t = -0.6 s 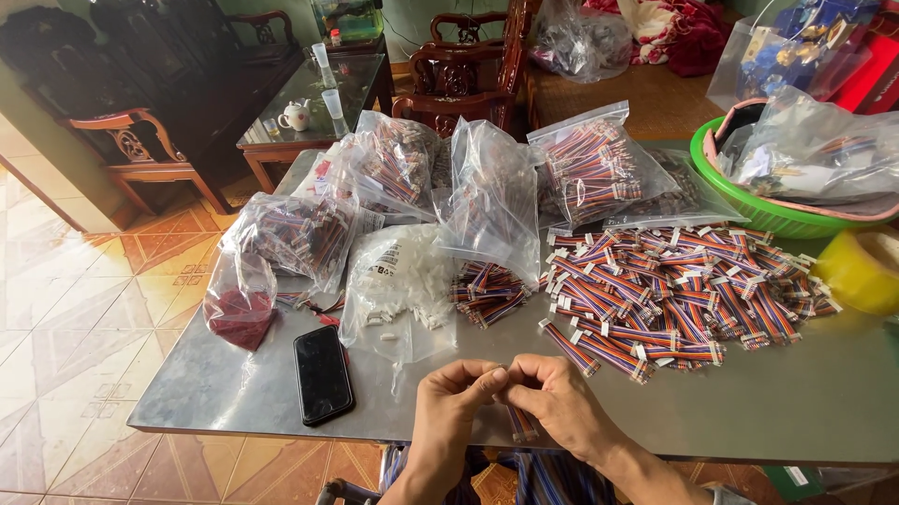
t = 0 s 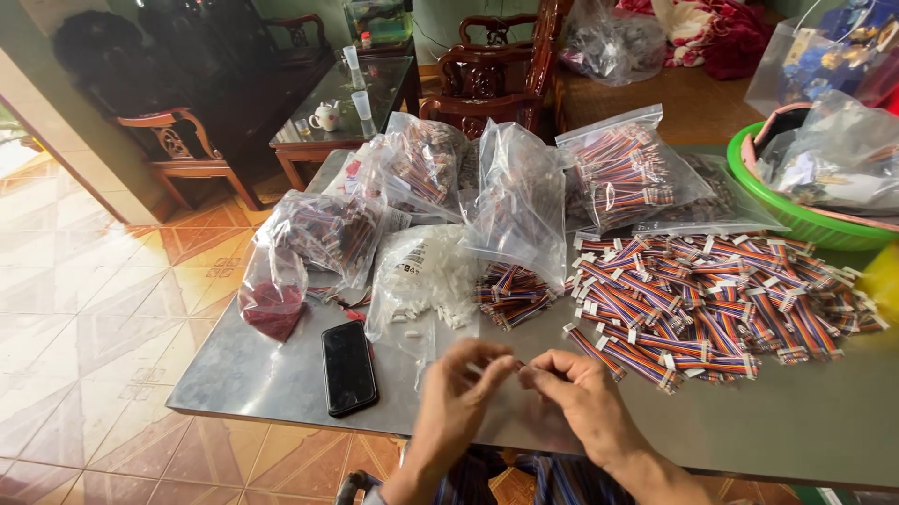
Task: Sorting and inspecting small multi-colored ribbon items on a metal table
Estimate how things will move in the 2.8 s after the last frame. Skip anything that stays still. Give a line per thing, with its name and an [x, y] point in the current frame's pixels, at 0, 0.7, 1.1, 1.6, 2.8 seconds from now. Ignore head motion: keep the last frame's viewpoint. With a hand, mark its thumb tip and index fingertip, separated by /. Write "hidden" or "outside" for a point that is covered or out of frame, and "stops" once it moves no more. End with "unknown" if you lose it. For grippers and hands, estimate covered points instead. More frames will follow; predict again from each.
small white plastic connector: hidden hidden [516, 359] [518, 364] [524, 376]
left hand: [514, 361]/[516, 358] [461, 334]/[467, 328] [508, 357]/[516, 348] [513, 360]/[518, 355] [517, 379]/[526, 369]
right hand: [521, 373]/[527, 390] [532, 369]/[542, 387] [534, 368]/[532, 379] [534, 370]/[539, 383] [532, 381]/[549, 398]

